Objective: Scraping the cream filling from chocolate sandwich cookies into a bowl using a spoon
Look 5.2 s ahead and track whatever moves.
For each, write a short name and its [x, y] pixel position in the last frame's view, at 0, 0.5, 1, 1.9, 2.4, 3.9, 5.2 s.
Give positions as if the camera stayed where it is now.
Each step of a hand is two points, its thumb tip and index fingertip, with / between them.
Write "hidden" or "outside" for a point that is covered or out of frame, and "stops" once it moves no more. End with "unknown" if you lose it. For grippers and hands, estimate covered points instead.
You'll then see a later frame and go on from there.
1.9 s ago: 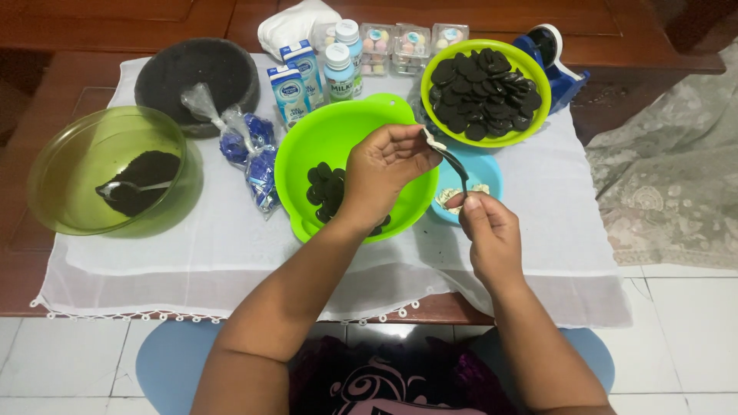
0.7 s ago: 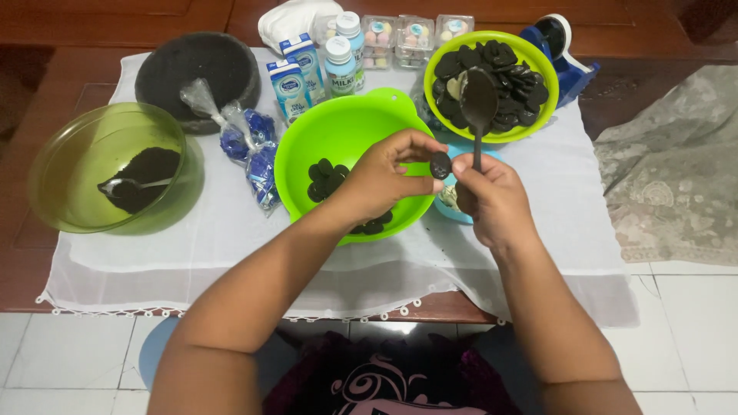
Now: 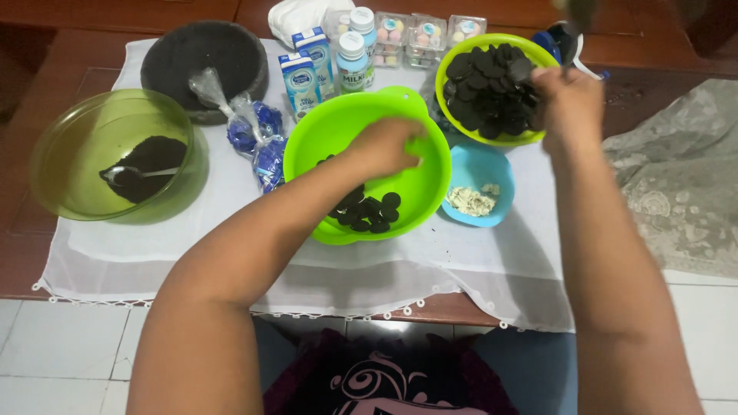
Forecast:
metal spoon: [575, 29] [567, 36] [525, 75] [444, 128] [429, 141] [511, 132] [505, 115]
chocolate cookie half: [520, 71] [543, 74] hidden hidden hidden hidden hidden
chocolate cookie half: hidden hidden hidden [413, 166] [402, 176] [463, 168] [468, 152]
chocolate cookie half: hidden hidden hidden [411, 163] [399, 175] [426, 147] hidden
left hand: [418, 162]/[424, 134] [394, 199]/[396, 201] [388, 191]/[394, 189] [403, 183]/[410, 145] [404, 192]/[399, 166] [429, 158]/[429, 134] [459, 173]/[465, 137]
right hand: [535, 69]/[539, 75] [546, 71]/[549, 71] [509, 115]/[504, 114] [423, 169]/[426, 166] [406, 183]/[412, 176] [478, 171]/[478, 173] [473, 157]/[483, 168]

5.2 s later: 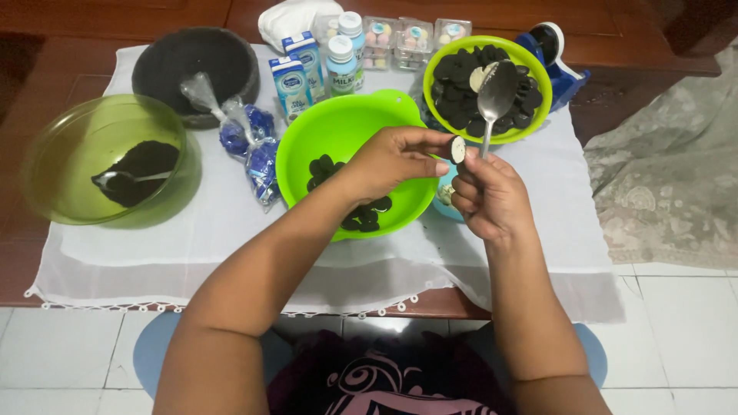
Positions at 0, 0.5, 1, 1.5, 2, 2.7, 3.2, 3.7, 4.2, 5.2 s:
metal spoon: [491, 113] [446, 129] [423, 175] [424, 177] [430, 172] [430, 175] [429, 170] [445, 126] [548, 23] [437, 142]
chocolate cookie half: [458, 150] [418, 152] [387, 152] [391, 154] [398, 156] [394, 155] [410, 167] [419, 170] [514, 65] hidden
left hand: [450, 170]/[455, 136] [420, 169]/[411, 137] [396, 169]/[380, 141] [399, 171]/[386, 144] [401, 170]/[392, 146] [401, 169]/[389, 143] [414, 183]/[404, 155] [419, 187]/[417, 152] [376, 199]/[378, 195] [391, 178]/[392, 167]
right hand: [463, 155]/[472, 165] [457, 159]/[435, 164] [437, 202]/[422, 205] [438, 204]/[424, 208] [443, 197]/[427, 202] [444, 202]/[427, 207] [441, 196]/[425, 201] [428, 171]/[429, 173] [522, 62]/[526, 68] [427, 182]/[428, 176]

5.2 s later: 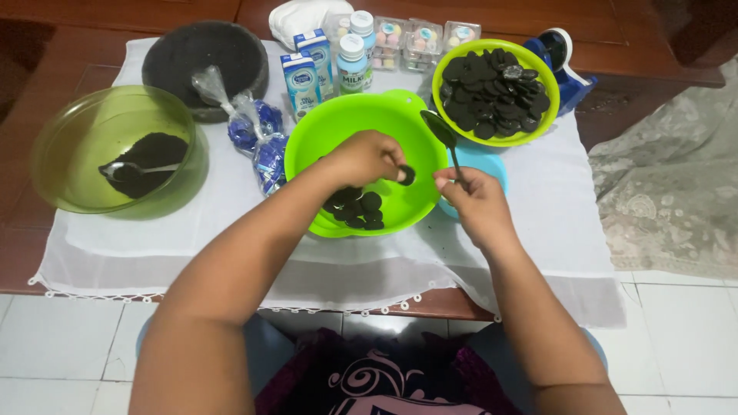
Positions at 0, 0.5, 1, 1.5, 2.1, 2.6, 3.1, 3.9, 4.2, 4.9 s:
metal spoon: [449, 142] [443, 139] [442, 137] [443, 142] [501, 110] [550, 21] [508, 19] [422, 173] [418, 173] [417, 176]
chocolate cookie half: [406, 176] [415, 168] [413, 169] [409, 171] [400, 162] [397, 176] [400, 177] [387, 150] [391, 159] [392, 165]
chocolate cookie half: [406, 174] [411, 166] [410, 168] [414, 170] [460, 145] [516, 67] hidden hidden hidden hidden
left hand: [402, 177]/[402, 166] [412, 184]/[412, 154] [411, 190]/[414, 153] [411, 188]/[412, 161] [406, 183]/[403, 154] [402, 196]/[398, 171] [405, 200]/[402, 173] [398, 167]/[386, 142] [400, 173]/[391, 151] [404, 176]/[398, 153]
right hand: [437, 182]/[438, 176] [421, 179]/[425, 174] [417, 182]/[421, 171] [420, 181]/[421, 171] [480, 145]/[477, 151] [531, 60]/[531, 74] [521, 56]/[520, 63] [436, 196]/[418, 203] stops

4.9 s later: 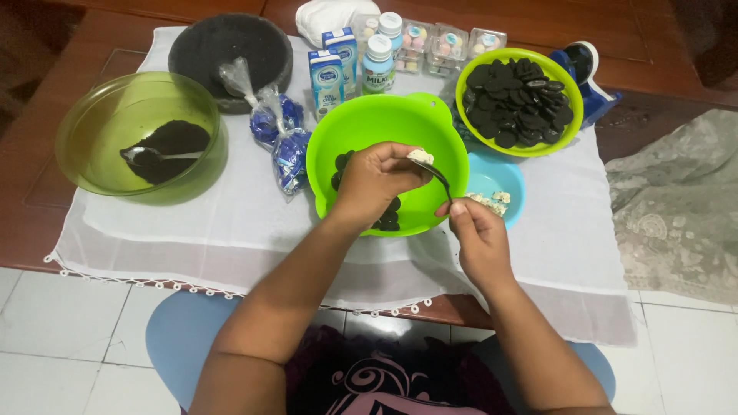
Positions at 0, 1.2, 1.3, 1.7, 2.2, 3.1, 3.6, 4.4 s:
metal spoon: [442, 180] [601, 83] [598, 84] [604, 82] [466, 140] [496, 136] [447, 163] [451, 157]
chocolate cookie half: [416, 167] [572, 113] [568, 114] hidden hidden hidden hidden hidden
chocolate cookie half: hidden hidden hidden hidden [435, 167] [423, 153] [411, 136] [426, 143]
chocolate cookie half: hidden hidden hidden hidden [438, 166] [453, 168] [421, 195] [420, 191]
left hand: [428, 179]/[423, 155] [381, 200]/[387, 213] [381, 201]/[387, 213] [380, 196]/[384, 200] [428, 170]/[429, 159] [421, 159]/[424, 142] [420, 153]/[408, 123] [429, 160]/[419, 133]
right hand: [456, 203]/[437, 211] [582, 114]/[581, 123] [579, 116]/[579, 125] [571, 113]/[577, 123] [442, 182]/[447, 174] [464, 174]/[468, 172] [435, 198]/[435, 196] [436, 192]/[434, 190]

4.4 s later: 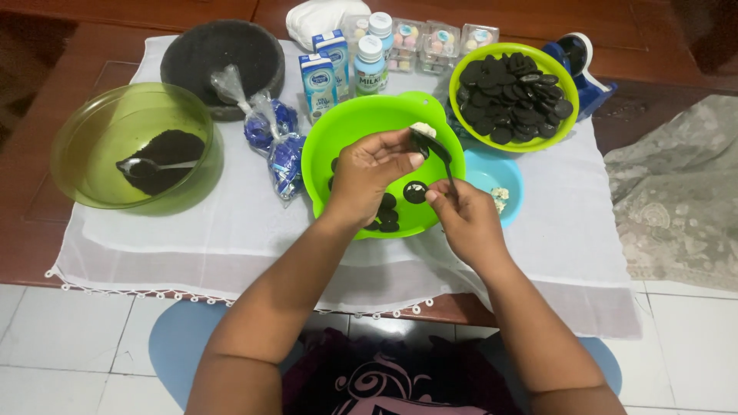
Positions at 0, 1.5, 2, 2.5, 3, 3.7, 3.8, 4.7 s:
metal spoon: [444, 157] [550, 138] [591, 149] [601, 133] [570, 139] [524, 162] [525, 163] [528, 156]
chocolate cookie half: [419, 144] [451, 144] hidden hidden hidden hidden hidden hidden
chocolate cookie half: [415, 191] [497, 172] [530, 177] [538, 159] [516, 171] [506, 145] [508, 148] [500, 159]
left hand: [422, 160]/[412, 134] [455, 152]/[450, 138] [479, 71]/[482, 64] [517, 104]/[520, 92] [513, 193]/[528, 152] [509, 164]/[507, 136] [514, 168]/[509, 142] [499, 175]/[502, 138]
right hand: [431, 192]/[429, 190] [513, 177]/[513, 175] [547, 185]/[547, 185] [549, 168]/[549, 171] [524, 176]/[526, 183] [527, 192]/[504, 191] [528, 189]/[505, 190] [529, 183]/[508, 184]

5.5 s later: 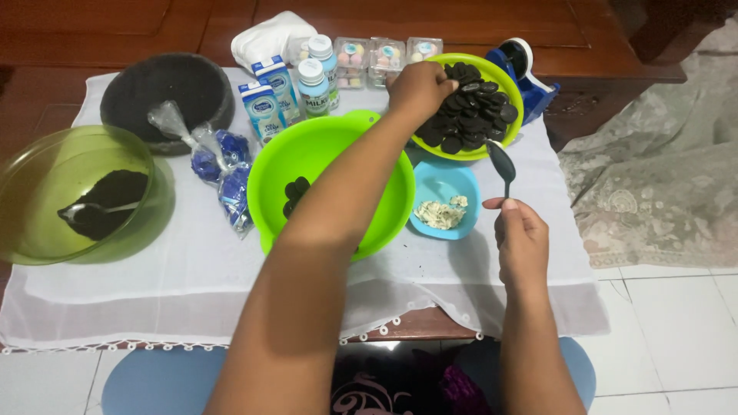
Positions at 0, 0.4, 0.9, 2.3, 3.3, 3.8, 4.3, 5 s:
metal spoon: [506, 176] [477, 178] [447, 187] [399, 167] [382, 184] [378, 183] [378, 185] [392, 171]
chocolate cookie half: hidden hidden hidden [370, 197] [355, 188] [359, 201] stops
chocolate cookie half: hidden hidden hidden [350, 205] [335, 189] stops
left hand: [456, 83]/[447, 90] [372, 190]/[377, 181] [349, 218]/[352, 217] [369, 207]/[367, 193] [364, 204]/[355, 181] [365, 214]/[357, 187] stops
right hand: [510, 202]/[487, 207] [479, 208]/[460, 207] [453, 224]/[433, 225] [384, 203]/[383, 194] [394, 211]/[377, 215] [393, 210]/[376, 216] [393, 210]/[376, 216] [405, 202]/[385, 205]

